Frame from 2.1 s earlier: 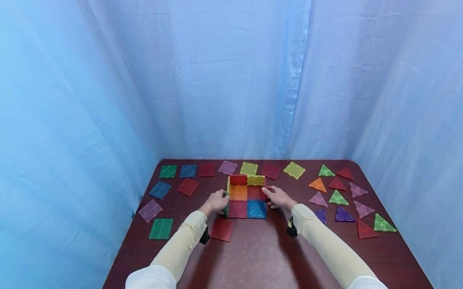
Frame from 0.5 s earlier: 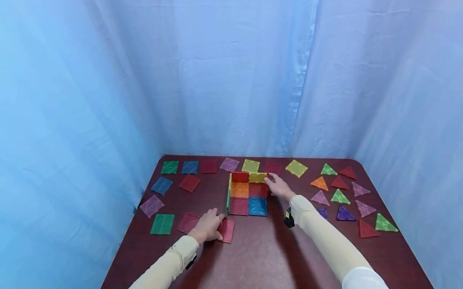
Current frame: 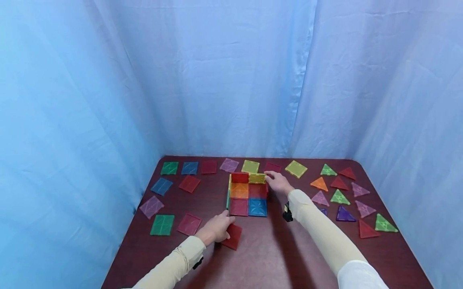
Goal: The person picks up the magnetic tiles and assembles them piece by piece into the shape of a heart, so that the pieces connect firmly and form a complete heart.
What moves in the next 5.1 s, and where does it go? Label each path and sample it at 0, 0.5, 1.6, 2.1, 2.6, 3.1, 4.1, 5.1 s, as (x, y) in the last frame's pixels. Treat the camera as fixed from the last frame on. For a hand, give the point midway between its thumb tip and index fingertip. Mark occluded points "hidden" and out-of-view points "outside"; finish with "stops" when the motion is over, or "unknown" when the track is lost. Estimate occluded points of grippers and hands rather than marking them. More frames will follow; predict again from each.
green square tile: (228, 203) (226, 199) (225, 196) (225, 196) (225, 197) (225, 196) (227, 184) (228, 184)
red square tile: (231, 236) (242, 228) (261, 216) (263, 214) (261, 214) (259, 217) (251, 213) (252, 214)
pinkish-red square tile: (189, 225) (189, 225) (189, 225) (189, 225) (189, 225) (189, 225) (194, 222) (210, 211)
left hand: (236, 228) (246, 225) (263, 217) (264, 216) (264, 214) (243, 216) (212, 214) (217, 206)
right hand: (268, 174) (272, 181) (273, 186) (273, 186) (273, 186) (270, 184) (272, 189) (272, 189)

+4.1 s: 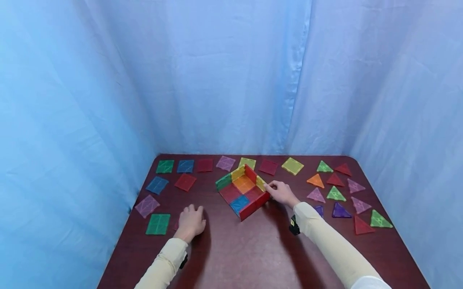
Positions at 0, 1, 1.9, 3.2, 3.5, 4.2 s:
pinkish-red square tile: (189, 222) (206, 210) (220, 195) stops
green square tile: (158, 224) (158, 224) (158, 224) (158, 224) (160, 223) (190, 212)
left hand: (208, 213) (213, 205) (224, 190) (195, 205) (169, 219) (195, 208)

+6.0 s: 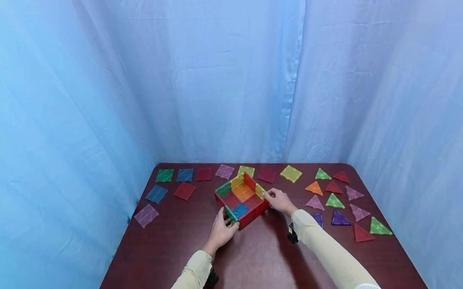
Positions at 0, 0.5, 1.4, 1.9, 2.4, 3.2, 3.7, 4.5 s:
purple square tile: (146, 215) (146, 215) (146, 215) (147, 214) (152, 215) (200, 187) (223, 187) (227, 192)
left hand: (235, 213) (227, 200) (187, 200) (147, 217) (157, 215) (206, 188) (228, 186) (232, 194)

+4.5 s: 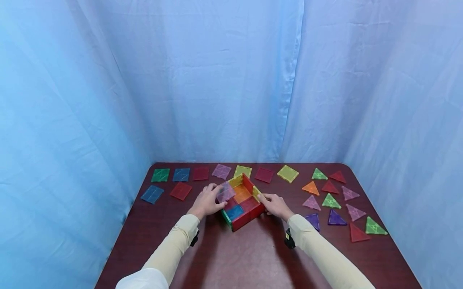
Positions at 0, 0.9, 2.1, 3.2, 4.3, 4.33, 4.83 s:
red square tile: (181, 191) (181, 191) (188, 196) (238, 169) (242, 185) stops
left hand: (229, 194) (214, 187) (194, 199) (242, 170) (245, 185) stops

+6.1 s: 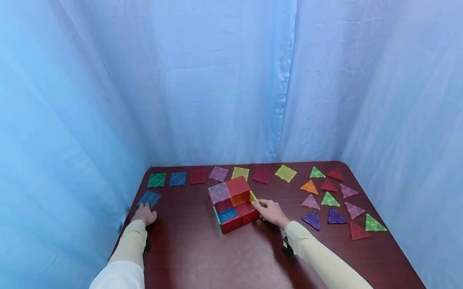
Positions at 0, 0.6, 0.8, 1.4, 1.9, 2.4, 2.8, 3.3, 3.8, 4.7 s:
multicolored magnetic tile box: (234, 204) (234, 204) (234, 204) (234, 204) (234, 204) (234, 204) (234, 204) (231, 204) (224, 205) (223, 204)
red square tile: (231, 226) (232, 224) (232, 225) (232, 225) (232, 225) (233, 224) (232, 224) (229, 225) (221, 225) (220, 225)
purple square tile: (219, 193) (219, 192) (219, 193) (219, 193) (219, 191) (220, 191) (220, 191) (217, 193) (210, 193) (209, 193)
red square tile: (237, 186) (238, 185) (237, 186) (237, 186) (238, 187) (238, 185) (238, 185) (234, 186) (228, 187) (227, 187)
blue square tile: (165, 203) (178, 205) (179, 204) (197, 191) (226, 205) (228, 208) (227, 209) (224, 209) (216, 209) (216, 209)
right hand: (257, 201) (257, 201) (256, 201) (256, 201) (256, 202) (256, 201) (256, 201) (252, 202) (248, 200) (282, 185)

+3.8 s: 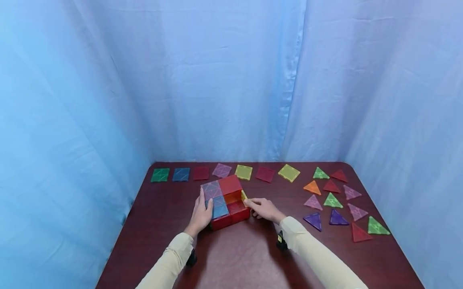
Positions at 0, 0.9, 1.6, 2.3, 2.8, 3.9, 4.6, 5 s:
multicolored magnetic tile box: (226, 202) (225, 202) (226, 202) (226, 201) (225, 201) (220, 200) (182, 206) (178, 207)
red square tile: (222, 222) (222, 222) (222, 223) (220, 221) (219, 220) (213, 219) (172, 227) (167, 228)
purple square tile: (212, 190) (211, 190) (212, 190) (214, 187) (214, 187) (209, 186) (172, 192) (167, 194)
red square tile: (230, 185) (230, 185) (230, 185) (230, 184) (231, 182) (228, 184) (191, 190) (185, 192)
blue square tile: (218, 206) (218, 207) (218, 207) (217, 204) (216, 204) (213, 203) (171, 211) (166, 212)
yellow square tile: (289, 173) (289, 173) (285, 184) (245, 186) (234, 201) (230, 202) (190, 209) (183, 212)
left hand: (211, 192) (211, 192) (211, 192) (213, 189) (213, 189) (208, 187) (169, 193) (163, 194)
right hand: (250, 198) (285, 185) (286, 186) (248, 188) (238, 202) (239, 195) (203, 204) (226, 194)

